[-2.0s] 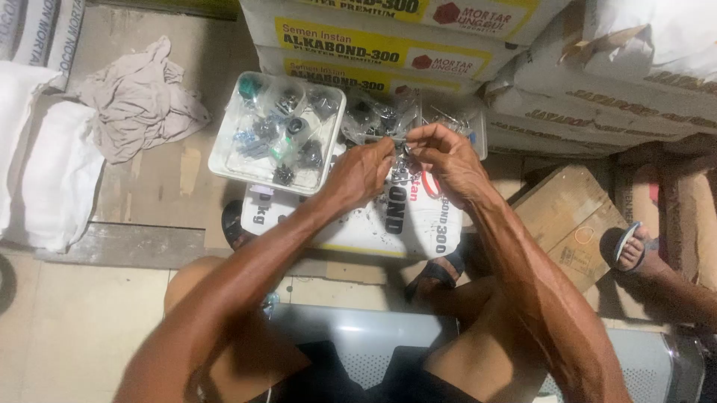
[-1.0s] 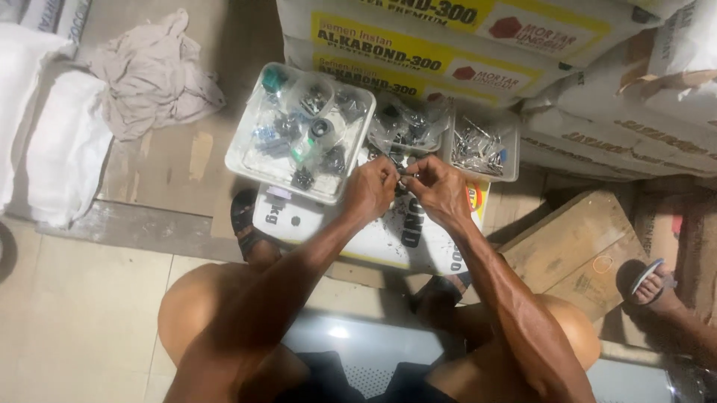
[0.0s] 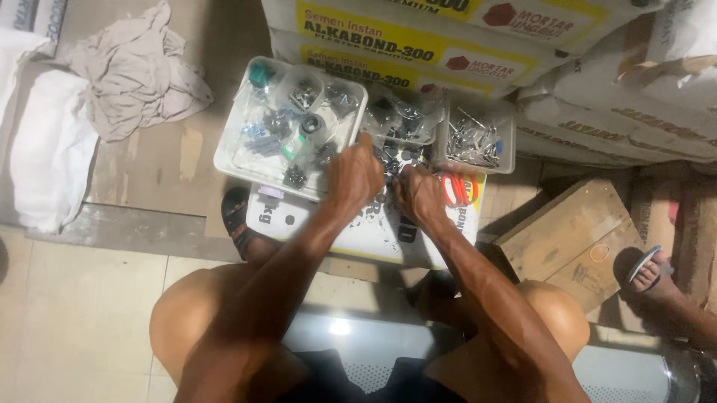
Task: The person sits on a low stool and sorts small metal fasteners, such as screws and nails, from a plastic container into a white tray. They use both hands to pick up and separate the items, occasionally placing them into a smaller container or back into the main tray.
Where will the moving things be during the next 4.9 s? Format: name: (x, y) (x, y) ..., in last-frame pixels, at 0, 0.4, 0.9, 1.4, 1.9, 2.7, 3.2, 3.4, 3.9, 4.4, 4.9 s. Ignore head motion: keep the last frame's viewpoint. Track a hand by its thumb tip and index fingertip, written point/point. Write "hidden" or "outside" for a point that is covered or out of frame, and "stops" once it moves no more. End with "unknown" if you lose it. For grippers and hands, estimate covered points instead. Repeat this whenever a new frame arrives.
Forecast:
left hand: (372, 162)/(372, 161) (376, 188)/(374, 189) (384, 193)/(378, 187) (382, 192)/(380, 188) (381, 193)/(379, 187) (382, 191)/(379, 186) (383, 191)/(381, 188) (378, 192)/(381, 189) (389, 182)/(397, 186) (386, 192)/(391, 195) (393, 178)/(395, 184)
right hand: (397, 187)/(403, 187) (427, 194)/(432, 176) (425, 193)/(427, 175) (420, 197)/(421, 185) (411, 186)/(415, 163) (414, 197)/(414, 178) (415, 189)/(415, 183) (412, 189)/(412, 182) (410, 174)/(409, 163) (398, 189)/(397, 181) (404, 186)/(404, 177)

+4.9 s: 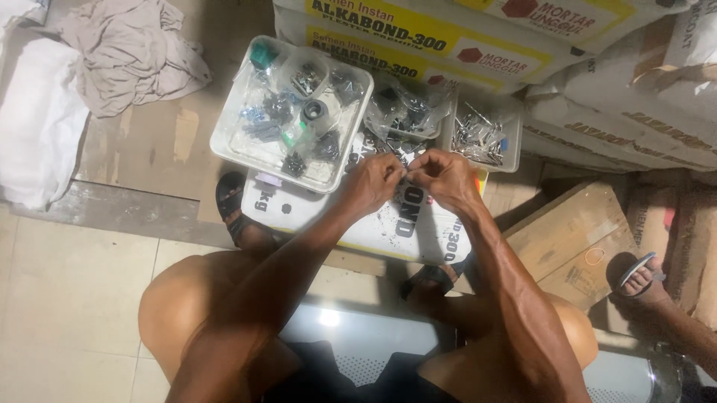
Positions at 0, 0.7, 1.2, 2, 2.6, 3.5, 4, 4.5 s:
left hand: (398, 170)/(399, 176) (378, 172)/(378, 169) (372, 176)/(375, 174) (390, 178)/(401, 168) (404, 178)/(401, 185) (393, 181)/(393, 183) (378, 180)/(373, 170) (379, 182)/(376, 177)
right hand: (409, 178)/(409, 169) (437, 204)/(432, 194) (416, 189)/(415, 170) (412, 166)/(407, 154) (410, 175)/(409, 173) (420, 192)/(425, 188) (429, 180)/(429, 172) (406, 164)/(407, 158)

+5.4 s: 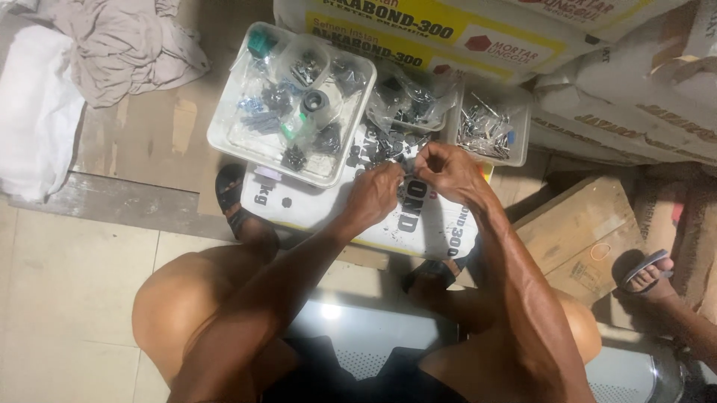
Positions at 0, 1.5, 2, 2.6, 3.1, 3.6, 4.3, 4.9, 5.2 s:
left hand: (398, 176)/(400, 183) (410, 182)/(406, 178) (388, 174)/(384, 170) (397, 196)/(394, 191) (398, 209)/(392, 198) (403, 182)/(412, 171) (412, 172)/(412, 180) (415, 162)/(409, 153) (409, 168)/(412, 166)
right hand: (415, 171)/(415, 170) (419, 197)/(422, 195) (443, 196)/(441, 187) (422, 172)/(422, 174) (399, 155)/(397, 153) (419, 166)/(418, 165) (433, 173)/(427, 164) (425, 178)/(423, 166) (417, 182)/(417, 173)

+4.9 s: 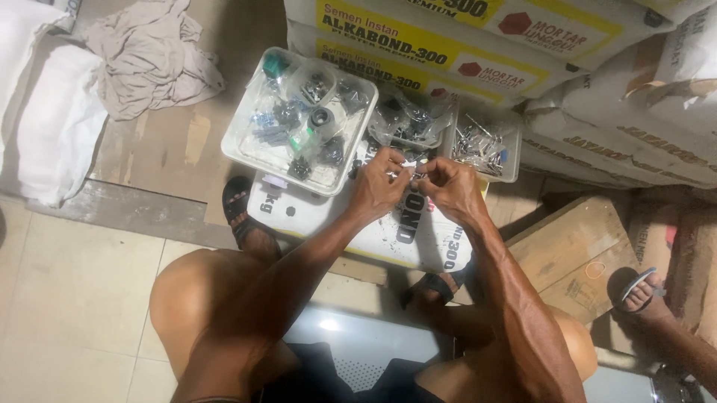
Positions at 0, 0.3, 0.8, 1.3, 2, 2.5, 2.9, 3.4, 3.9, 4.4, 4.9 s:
small metal fastener: hidden hidden hidden hidden (394, 174) (411, 169) (408, 171) (412, 185) hidden hidden hidden
left hand: (408, 170)/(403, 163) (404, 178)/(407, 176) (379, 183)/(378, 173) (374, 191)/(372, 174) (384, 191)/(391, 181) (398, 180)/(400, 190) (398, 181)/(400, 190) (407, 175)/(406, 177) (386, 175)/(389, 171) (404, 161)/(408, 157) (394, 134)/(397, 128)
right hand: (417, 186)/(415, 175) (410, 190)/(411, 182) (434, 195)/(433, 180) (398, 178)/(396, 168) (406, 179)/(401, 175) (423, 174)/(419, 168) (417, 177)/(413, 170) (415, 190)/(419, 184) (429, 205)/(430, 197) (417, 193)/(416, 187) (384, 164)/(385, 151)

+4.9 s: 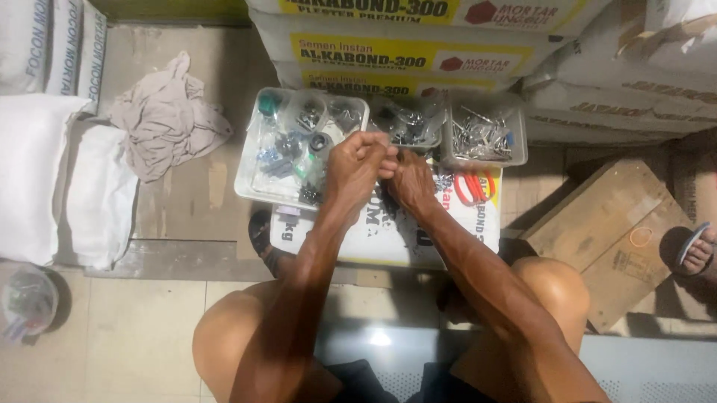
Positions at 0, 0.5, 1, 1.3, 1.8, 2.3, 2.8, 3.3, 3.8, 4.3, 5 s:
small metal fastener: hidden hidden hidden (390, 168) (427, 169) (428, 170) (419, 186) hidden hidden hidden hidden
left hand: (384, 147)/(387, 140) (387, 160)/(392, 153) (388, 167)/(393, 160) (384, 169)/(390, 163) (415, 178)/(421, 183) (418, 176)/(422, 176) (407, 171)/(408, 174) (397, 197)/(399, 193) (393, 199)/(394, 201) (391, 200)/(391, 202) (397, 185)/(400, 183)
right hand: (390, 174)/(388, 161) (382, 181)/(390, 171) (387, 172)/(393, 161) (393, 175)/(394, 168) (435, 174)/(435, 167) (436, 178)/(431, 164) (428, 188)/(424, 180) (448, 199)/(443, 187) (439, 195)/(439, 193) (429, 200)/(427, 192) (418, 198)/(416, 197)

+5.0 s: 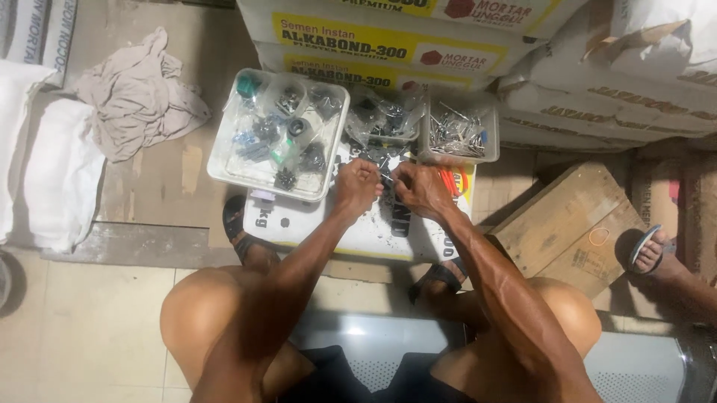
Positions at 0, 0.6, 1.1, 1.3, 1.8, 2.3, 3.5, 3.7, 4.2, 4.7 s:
small silver screw: hidden hidden (393, 177) (390, 163) (400, 167) hidden hidden hidden hidden hidden
small silver screw: hidden hidden hidden hidden hidden hidden (382, 175) (382, 178) (407, 155) hidden
left hand: (373, 173)/(377, 172) (386, 176)/(387, 174) (389, 180)/(392, 179) (381, 168)/(384, 165) (385, 177)/(393, 171) (368, 185)/(372, 182) (371, 165)/(372, 161) (372, 168)/(374, 163) (387, 171)/(393, 164) (376, 186)/(379, 183)
right hand: (394, 188)/(392, 187) (397, 184)/(395, 185) (395, 185)/(391, 183) (392, 179)/(388, 159) (406, 164)/(404, 161) (434, 148)/(432, 139) (389, 179)/(386, 175) (391, 180)/(387, 176) (416, 155)/(417, 151) (411, 158)/(410, 156)

